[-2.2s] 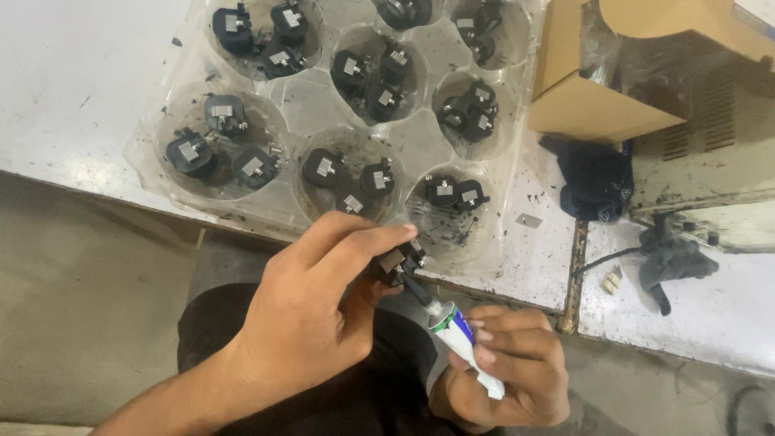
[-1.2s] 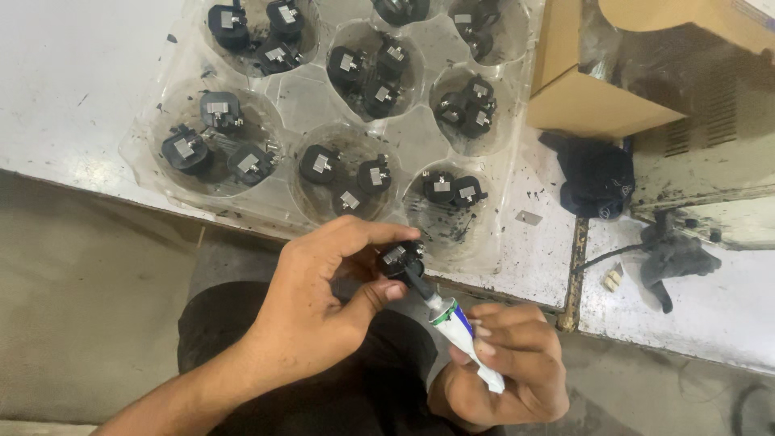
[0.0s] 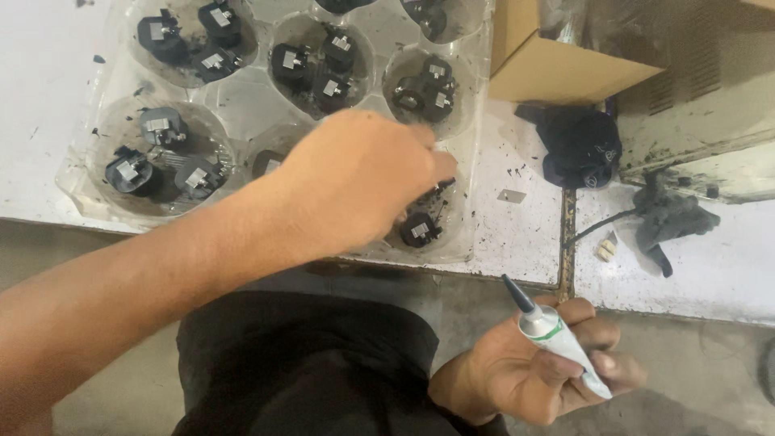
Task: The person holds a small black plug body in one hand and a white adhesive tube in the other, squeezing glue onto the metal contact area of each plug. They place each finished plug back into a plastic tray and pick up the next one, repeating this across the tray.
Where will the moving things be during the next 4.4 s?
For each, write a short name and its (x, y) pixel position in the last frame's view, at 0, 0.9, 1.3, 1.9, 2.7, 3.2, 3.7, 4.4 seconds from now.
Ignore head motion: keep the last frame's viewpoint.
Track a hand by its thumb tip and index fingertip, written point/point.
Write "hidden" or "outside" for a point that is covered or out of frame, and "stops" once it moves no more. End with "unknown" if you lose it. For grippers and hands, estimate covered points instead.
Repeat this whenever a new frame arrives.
white adhesive tube: (555, 339) (491, 296) (423, 308) (406, 318) (409, 318) (432, 331) (417, 322) (452, 326)
black plug body: hidden (354, 259) (311, 258) (326, 254) (329, 259) (345, 278) (356, 285) (354, 288)
left hand: (389, 202)/(424, 177) (364, 292)/(373, 224) (328, 276)/(325, 215) (311, 275)/(316, 220) (314, 285)/(324, 227) (332, 305)/(342, 248) (337, 308)/(357, 257) (350, 312)/(362, 252)
right hand: (573, 348)/(601, 348) (502, 313)/(518, 297) (419, 301)/(448, 315) (411, 318)/(433, 329) (412, 319)/(433, 328) (438, 336)/(469, 339) (422, 316)/(446, 336) (467, 332)/(494, 336)

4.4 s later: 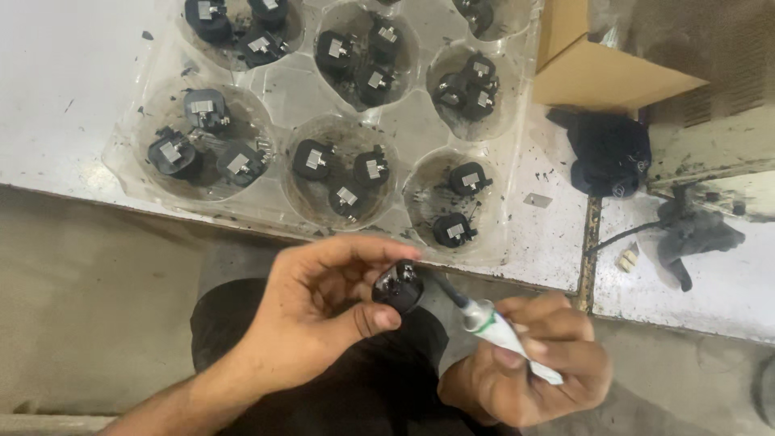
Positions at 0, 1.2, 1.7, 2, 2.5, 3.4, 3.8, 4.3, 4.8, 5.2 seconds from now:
white adhesive tube: (496, 331) (573, 326) (569, 313) (512, 318) (482, 323) (477, 331) (478, 327) (486, 332) (477, 323) (549, 344)
black plug body: (397, 286) hidden hidden (423, 193) stops
black plug body: (467, 179) (467, 179) (447, 231) (407, 247) (405, 246) (404, 256) (402, 261) (419, 284) (412, 276) (415, 266)
left hand: (401, 311)/(413, 251) (483, 195)/(479, 167) (485, 268)/(512, 195) (431, 269)/(434, 210) (400, 269)/(414, 212) (392, 282)/(409, 226) (404, 292)/(406, 226) (407, 312)/(429, 255) (391, 295)/(417, 253) (419, 288)/(429, 228)
right hand: (513, 338)/(539, 343) (590, 338)/(607, 343) (576, 322)/(597, 319) (517, 319)/(552, 322) (484, 313)/(516, 332) (488, 325)/(507, 344) (495, 319)/(512, 334) (495, 322)/(524, 344) (489, 318)/(511, 335) (563, 348)/(583, 352)

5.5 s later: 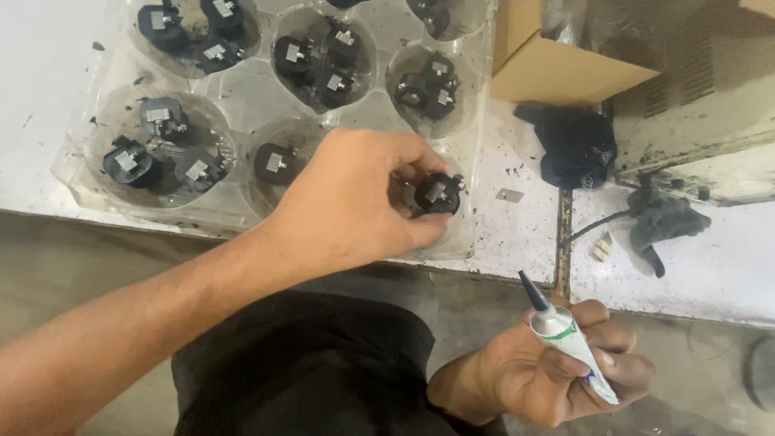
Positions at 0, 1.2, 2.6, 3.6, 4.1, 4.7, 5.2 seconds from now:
white adhesive tube: (567, 340) (584, 310) (428, 298) (434, 302) (451, 305) stops
black plug body: (438, 102) (449, 109) (354, 228) (358, 236) (363, 248) (388, 270) (383, 270)
left hand: (442, 222)/(438, 175) (434, 110)/(464, 97) (351, 247)/(355, 191) (348, 260)/(358, 199) (367, 276)/(365, 211) (372, 292)/(393, 242) (365, 286)/(386, 245)
right hand: (589, 349)/(598, 351) (610, 341)/(615, 315) (420, 311)/(459, 317) (444, 303)/(463, 320) (465, 313)/(491, 321) (465, 311)/(487, 327) (470, 312)/(492, 329)

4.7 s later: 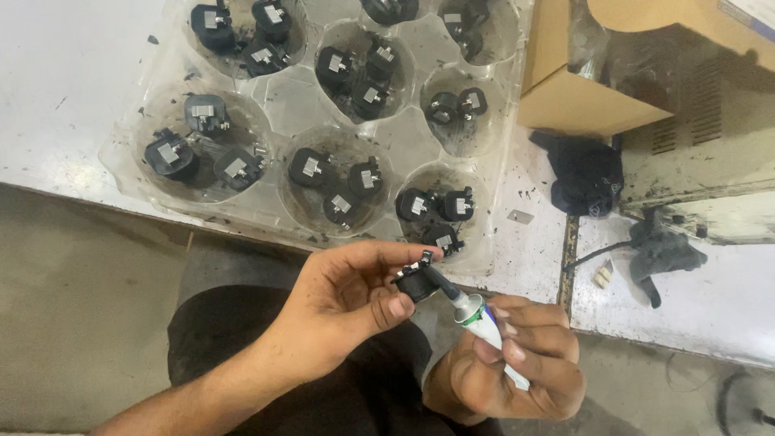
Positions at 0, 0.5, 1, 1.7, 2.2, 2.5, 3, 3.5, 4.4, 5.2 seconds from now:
white adhesive tube: (482, 325) (484, 323) (571, 357) (568, 334) (554, 313) (513, 278) (475, 307) (470, 314) (466, 313) (474, 324)
black plug body: (418, 281) (415, 281) (472, 128) (468, 141) stops
black plug body: (442, 108) (442, 108) (442, 108) (429, 140) (416, 170) (407, 193) (403, 233) (405, 241) (407, 241) (412, 247)
left hand: (407, 302)/(427, 255) (403, 296)/(423, 258) (456, 136)/(489, 110) (447, 113)/(474, 92) (464, 163)/(472, 156) (402, 224)/(420, 157) (394, 257)/(412, 203) (415, 272)/(421, 202) (401, 267)/(419, 208) (405, 275)/(421, 217)
right hand: (494, 327)/(513, 345) (499, 329)/(518, 346) (582, 370)/(611, 375) (585, 347)/(604, 352) (567, 325)/(579, 328) (519, 287)/(541, 293) (477, 306)/(513, 328) (470, 309)/(503, 334) (468, 316)/(496, 337) (480, 323)/(506, 346)

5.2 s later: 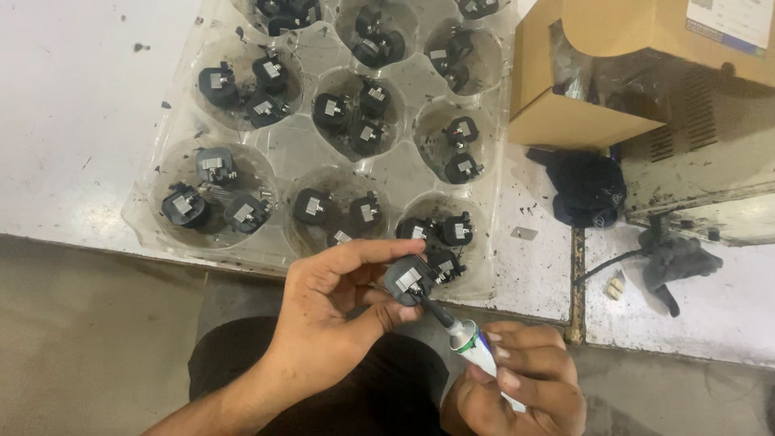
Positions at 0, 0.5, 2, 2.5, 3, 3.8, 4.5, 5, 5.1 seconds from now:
white adhesive tube: (476, 350) (477, 348) (512, 347) (512, 348) (506, 336) (484, 338) (481, 338) (565, 355) (565, 357)
black plug body: (409, 280) (418, 297) (421, 304) (421, 305) (415, 304) (416, 298) (414, 300) (451, 195) (458, 151)
left hand: (405, 306)/(416, 250) (416, 322)/(430, 266) (424, 331)/(433, 273) (424, 329)/(434, 272) (419, 330)/(429, 271) (410, 319)/(422, 270) (399, 320)/(417, 277) (433, 225)/(450, 171) (450, 176)/(460, 128)
right hand: (482, 349)/(508, 371) (489, 339)/(511, 364) (519, 357)/(548, 366) (521, 353)/(550, 367) (510, 334)/(543, 355) (498, 323)/(525, 351) (482, 329)/(516, 351) (578, 365)/(611, 373) (576, 365)/(604, 376)

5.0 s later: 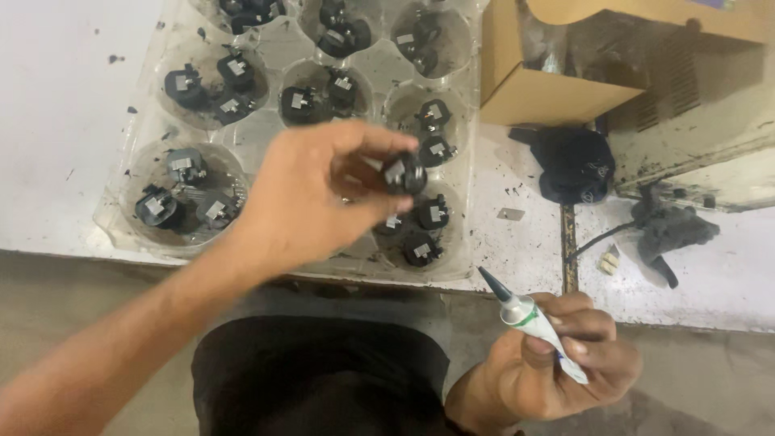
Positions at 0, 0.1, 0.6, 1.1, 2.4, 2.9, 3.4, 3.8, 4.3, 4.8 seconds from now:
white adhesive tube: (534, 326) (534, 329) (540, 316) (514, 316) (439, 335) (429, 358) (421, 378) (419, 389) (422, 365) (450, 334)
black plug body: (404, 173) (410, 129) (415, 128) hidden (399, 128) stops
black plug body: (434, 115) (434, 115) (434, 115) hidden (331, 291) (332, 309) (323, 314) (331, 321) (346, 308) (378, 273)
left hand: (393, 206)/(404, 150) (407, 155)/(414, 107) (411, 149)/(382, 104) (443, 119)/(434, 95) (349, 315)/(342, 258) (343, 338)/(335, 286) (327, 354)/(323, 285) (328, 360)/(328, 296) (342, 339)/(345, 284) (376, 299)/(381, 245)
right hand: (546, 335)/(580, 340) (544, 335)/(574, 345) (541, 327)/(572, 334) (513, 322)/(543, 329) (432, 345)/(469, 347) (422, 364)/(461, 372) (414, 386)/(454, 396) (418, 387)/(452, 404) (410, 368)/(455, 382) (436, 332)/(477, 346)

